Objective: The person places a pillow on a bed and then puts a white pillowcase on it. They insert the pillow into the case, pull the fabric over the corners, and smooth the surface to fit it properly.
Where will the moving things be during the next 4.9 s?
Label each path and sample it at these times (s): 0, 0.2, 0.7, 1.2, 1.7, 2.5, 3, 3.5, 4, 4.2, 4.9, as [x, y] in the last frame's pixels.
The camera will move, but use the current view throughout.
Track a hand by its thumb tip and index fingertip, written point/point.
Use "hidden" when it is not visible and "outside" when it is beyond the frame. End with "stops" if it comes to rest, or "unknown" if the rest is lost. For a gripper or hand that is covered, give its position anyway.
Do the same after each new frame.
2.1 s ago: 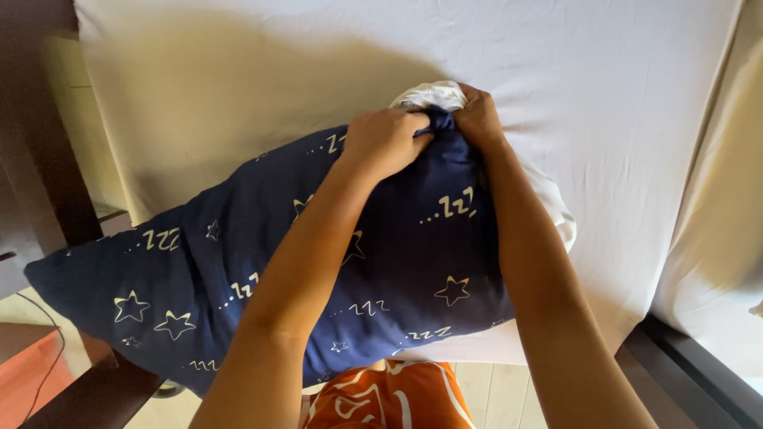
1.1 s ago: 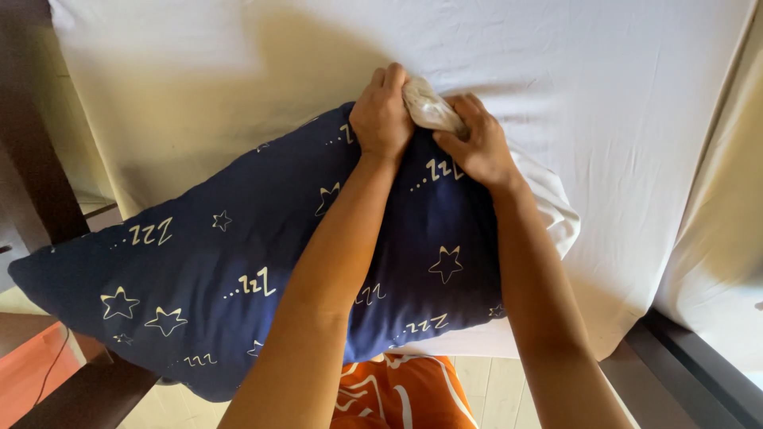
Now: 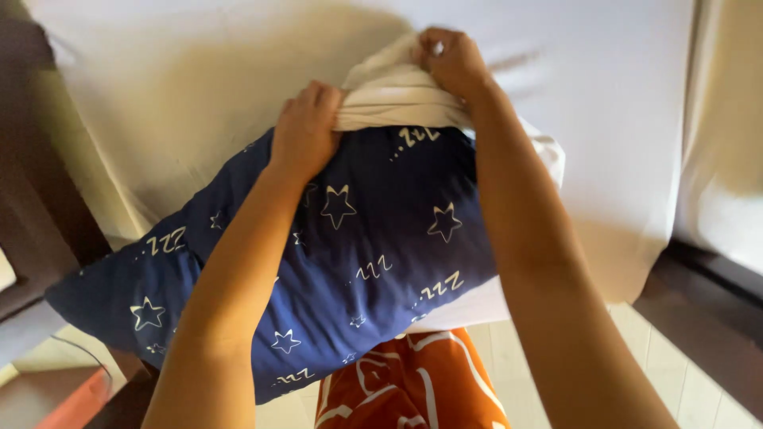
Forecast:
navy pillow with star print: [310, 256] [339, 266] [338, 235] [374, 226] [359, 216] [339, 201] [340, 186] [342, 185] [345, 188] [338, 180] [338, 186]
white pillowcase: [411, 98] [462, 112] [482, 95] [498, 90] [531, 90] [501, 117] [550, 123] [513, 105] [535, 112] [538, 103] [533, 119]
left hand: [333, 120]/[340, 96] [398, 146]/[397, 130] [530, 247]/[534, 238] [507, 156]/[511, 164] [522, 201]/[540, 167] [461, 192]/[473, 165] [438, 197]/[451, 171] [436, 196]/[449, 169] [434, 191]/[448, 165] [431, 190]/[445, 164] [421, 187]/[434, 162]
right hand: [425, 47]/[426, 41] [537, 97]/[550, 84] [506, 169]/[557, 115] [523, 156]/[549, 124] [546, 140]/[567, 146] [569, 156]/[603, 147] [488, 93]/[501, 87] [512, 221]/[517, 229] [526, 92]/[534, 84] [497, 89]/[503, 81] [619, 143]/[618, 146]

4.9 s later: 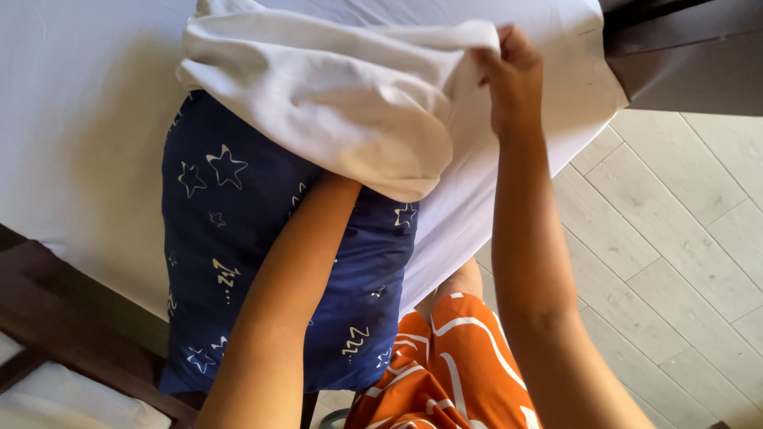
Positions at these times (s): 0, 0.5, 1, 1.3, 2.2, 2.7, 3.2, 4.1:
navy pillow with star print: [262, 236] [252, 234] [253, 222] [263, 217] [281, 226] [269, 193] [240, 216] [261, 128]
white pillowcase: [334, 95] [320, 85] [329, 76] [346, 74] [357, 91] [347, 28] [338, 40] outside
left hand: [338, 195]/[332, 168] [348, 202]/[342, 176] [342, 206]/[336, 180] [343, 207]/[336, 181] [379, 183]/[370, 150] [421, 133]/[427, 111] [317, 181]/[243, 121] [136, 139]/[131, 130]
right hand: [475, 47]/[476, 50] [322, 174]/[323, 156] [406, 169]/[407, 150] [488, 108]/[469, 106] [491, 18]/[470, 43] [456, 46]/[441, 53] [417, 141]/[416, 120] [153, 109]/[129, 36]

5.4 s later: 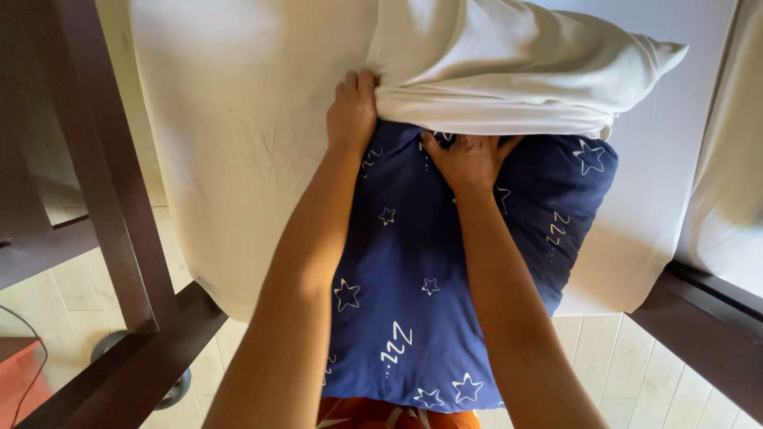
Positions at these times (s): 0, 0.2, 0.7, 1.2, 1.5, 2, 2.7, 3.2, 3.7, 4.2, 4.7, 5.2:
navy pillow with star print: [441, 250] [442, 267] [465, 271] [460, 288] [443, 308] [445, 305] [536, 291] [502, 270] [502, 290] [467, 301] [479, 294] [465, 292]
white pillowcase: [507, 72] [495, 95] [498, 83] [520, 95] [505, 134] [508, 110] [605, 54] [570, 87] [584, 106] [552, 148] [544, 131] [519, 124]
left hand: [367, 97]/[368, 85] [376, 181]/[379, 165] [404, 178]/[414, 144] [540, 89]/[567, 69] [575, 220]/[588, 213] [482, 202]/[504, 178] [508, 195]/[485, 144] [391, 180]/[396, 169] [500, 113]/[532, 82] [539, 251]/[555, 243] [443, 154]/[440, 155] [383, 207]/[388, 196]
right hand: [424, 136]/[464, 104] [424, 136]/[452, 103] [554, 189]/[582, 165] [485, 200]/[492, 157] [467, 185]/[491, 166] [516, 201]/[528, 182] [568, 229]/[659, 159] [434, 233]/[460, 184] [452, 228]/[488, 179] [441, 200]/[480, 169] [445, 209]/[481, 169] [455, 190]/[486, 164]

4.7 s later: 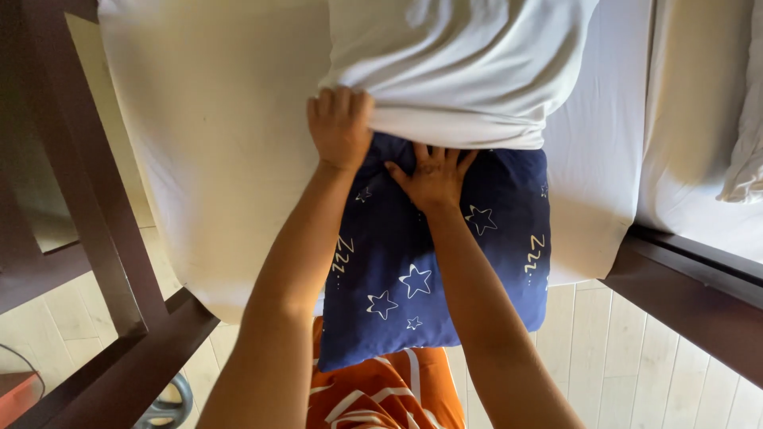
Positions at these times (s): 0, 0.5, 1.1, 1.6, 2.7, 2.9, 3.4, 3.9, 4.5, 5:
navy pillow with star print: [432, 248] [422, 253] [426, 262] [445, 273] [440, 291] [436, 284] [637, 240] [474, 229] [468, 244] [450, 261]
white pillowcase: [453, 66] [439, 72] [423, 82] [430, 93] [450, 115] [453, 110] [548, 68] [474, 65] [446, 71] [455, 104]
left hand: [365, 103]/[362, 103] [325, 172]/[326, 159] [387, 183]/[389, 159] [478, 116]/[514, 89] [443, 177]/[432, 131] [465, 207]/[446, 149] [488, 164]/[457, 126] [343, 173]/[343, 161] [537, 98]/[549, 80] [511, 206]/[526, 188]
right hand: [387, 169]/[416, 126] [399, 154]/[424, 124] [443, 197]/[453, 171] [403, 248]/[447, 181] [539, 232]/[537, 213] [501, 239]/[522, 204] [516, 254]/[566, 196] [410, 260]/[458, 194] [370, 231]/[407, 177] [365, 230]/[395, 187]

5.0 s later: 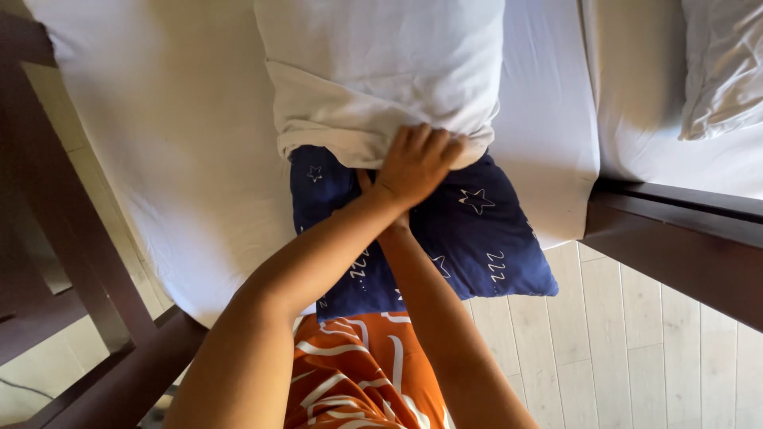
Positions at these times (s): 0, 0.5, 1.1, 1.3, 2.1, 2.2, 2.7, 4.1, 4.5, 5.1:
navy pillow with star print: [423, 232] [427, 239] [401, 223] [401, 230] [420, 250] [427, 240] [429, 253] [455, 222] [416, 253] [441, 254]
white pillowcase: [384, 72] [386, 91] [370, 85] [374, 87] [379, 120] [385, 120] [397, 141] [359, 114] [360, 144] [362, 164]
left hand: [453, 161]/[463, 140] [411, 196]/[412, 180] [253, 126]/[253, 120] [257, 157]/[253, 142] [340, 234]/[337, 200] [379, 217]/[383, 182] [517, 133]/[516, 128] [366, 255]/[358, 231] [330, 248]/[297, 236] [483, 156]/[477, 152]
right hand: [338, 212]/[361, 168] [376, 186]/[387, 179] [333, 216]/[358, 153] [335, 213]/[362, 154] [487, 224]/[545, 166] [477, 249]/[537, 175] [445, 257]/[450, 208] [346, 312]/[335, 279] [383, 319]/[383, 255] [383, 304]/[387, 247]

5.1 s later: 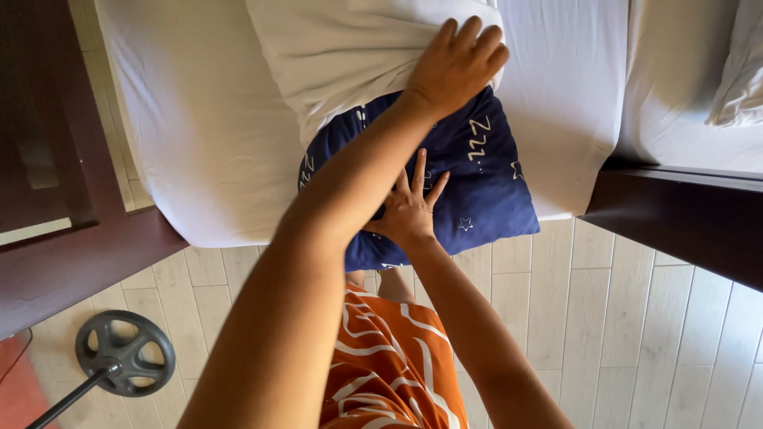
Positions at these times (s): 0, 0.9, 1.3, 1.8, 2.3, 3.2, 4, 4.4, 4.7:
navy pillow with star print: [429, 179] [407, 216] [459, 219] [457, 213] [424, 202] [420, 223] [413, 201] [423, 219] [393, 250]
white pillowcase: [364, 50] [381, 104] [399, 123] [399, 121] [377, 109] [404, 126] [372, 111] [351, 142] [368, 159]
left hand: [491, 58]/[487, 51] [279, 162]/[277, 160] [336, 239]/[337, 235] [424, 187]/[432, 153] [519, 104]/[527, 94] [329, 182]/[330, 165] [313, 222]/[283, 197] [304, 258]/[280, 244] [348, 260]/[351, 252]
right hand: [361, 226]/[375, 164] [345, 231]/[370, 164] [386, 211]/[404, 169] [484, 215]/[520, 186] [407, 223]/[426, 184] [427, 268]/[444, 254] [374, 212]/[357, 201] [334, 221]/[323, 208] [428, 229]/[433, 200]

